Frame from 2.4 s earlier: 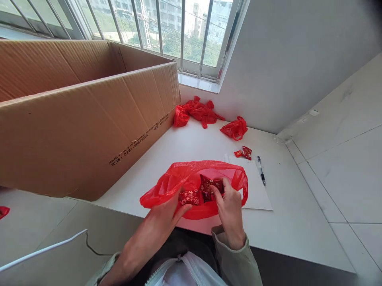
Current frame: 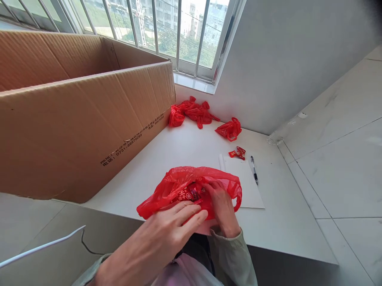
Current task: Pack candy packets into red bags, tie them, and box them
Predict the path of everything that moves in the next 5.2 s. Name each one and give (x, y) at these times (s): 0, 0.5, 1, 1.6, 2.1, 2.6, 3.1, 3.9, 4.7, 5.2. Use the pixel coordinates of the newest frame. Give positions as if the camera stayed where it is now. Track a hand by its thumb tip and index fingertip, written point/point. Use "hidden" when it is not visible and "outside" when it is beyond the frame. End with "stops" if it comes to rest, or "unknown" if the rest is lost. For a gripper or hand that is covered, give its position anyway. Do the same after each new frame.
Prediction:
red plastic bag: (190, 191) (191, 196) (190, 185) (191, 188) (191, 192) (193, 199) (191, 186) (195, 202) (193, 209) (194, 201)
right hand: (211, 191)/(200, 184) (237, 185)/(238, 176) (247, 160)/(256, 129) (249, 162)/(240, 151) (267, 186)/(257, 163) (262, 203)/(236, 206) (263, 163)/(256, 163) (210, 166)/(192, 164) (211, 179)/(200, 165) (207, 176)/(196, 176)

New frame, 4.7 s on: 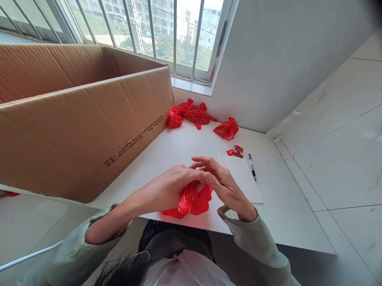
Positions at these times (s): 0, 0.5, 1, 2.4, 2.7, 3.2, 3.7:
left hand: (195, 190)/(199, 196) (191, 173)/(190, 179) (157, 194)/(154, 203) (198, 189)/(194, 194) (197, 193)/(197, 191) (199, 192)/(194, 198) (193, 198)/(182, 195)
right hand: (206, 173)/(197, 161) (204, 171)/(194, 172) (223, 181)/(215, 184) (212, 178)/(213, 185) (196, 196)/(197, 202) (197, 188)/(196, 190) (201, 202)/(197, 205)

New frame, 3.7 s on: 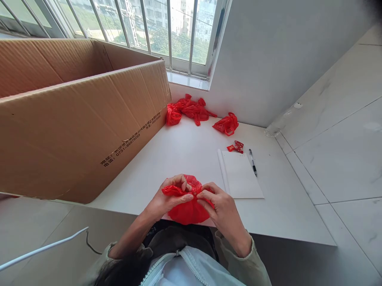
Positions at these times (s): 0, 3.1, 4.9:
red plastic bag: (188, 202) (28, 151) hidden
red plastic bag: (173, 115) hidden (178, 170)
right hand: (201, 199)/(198, 203) (13, 136)/(27, 138) (207, 186)/(192, 173)

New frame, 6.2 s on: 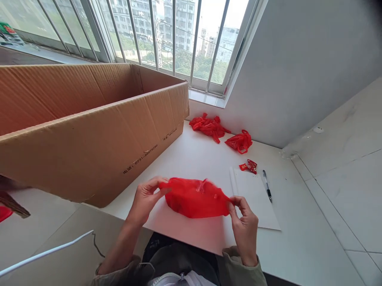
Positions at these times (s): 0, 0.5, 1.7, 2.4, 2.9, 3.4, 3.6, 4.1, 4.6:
red plastic bag: (195, 198) (202, 210) (192, 205) (186, 198) (185, 199) (189, 199) (187, 200) (194, 207) (186, 202)
dark red candy packet with white label: hidden hidden hidden hidden hidden hidden (200, 182) (233, 166) (237, 162)
red pouch with floral embroidery: hidden hidden (193, 202) (184, 200) (189, 204) stops
left hand: (174, 188)/(172, 191) (180, 216)/(188, 200) unknown
right hand: (228, 203)/(226, 203) (233, 228)/(226, 223) (230, 211)/(219, 188) (200, 203)/(193, 202) (202, 210)/(192, 195) (218, 201)/(206, 197) (204, 190)/(205, 187) (237, 165)/(239, 165) (193, 207)/(185, 193)

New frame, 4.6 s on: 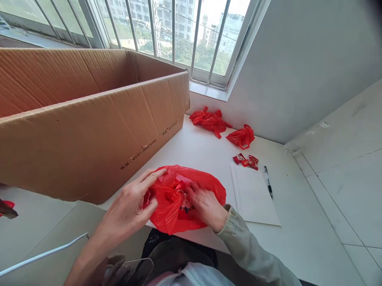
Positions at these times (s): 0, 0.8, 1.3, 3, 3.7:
red plastic bag: (184, 199) (181, 201) (188, 206) (181, 200) (189, 201)
red pouch with floral embroidery: (186, 200) (189, 215) (200, 222) hidden hidden
left hand: (153, 193)/(168, 171) (148, 197)/(163, 169) (151, 202)/(171, 172) stops
right hand: (192, 202)/(183, 188) (207, 215)/(191, 197) (218, 220)/(202, 216) (177, 198)/(180, 191) (205, 177)/(200, 179)

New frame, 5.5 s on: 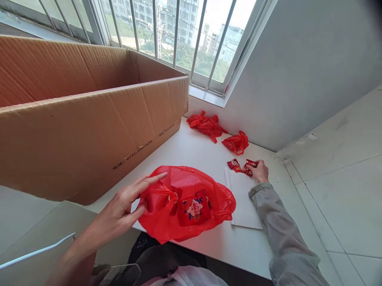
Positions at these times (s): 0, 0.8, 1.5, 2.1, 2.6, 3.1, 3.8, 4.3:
red plastic bag: (184, 203) (178, 207) (195, 205) (193, 213) (202, 211) (199, 223) (185, 215) (191, 218)
red candy packet with gold print: (241, 170) (185, 190) (191, 198) (191, 198) hidden hidden hidden hidden
left hand: (145, 200)/(163, 179) (145, 203)/(153, 199) (149, 165)/(138, 176) (121, 270)/(145, 165) (185, 171)/(180, 183) (225, 212)/(217, 207) (207, 205)/(206, 201) (194, 187)/(196, 193)

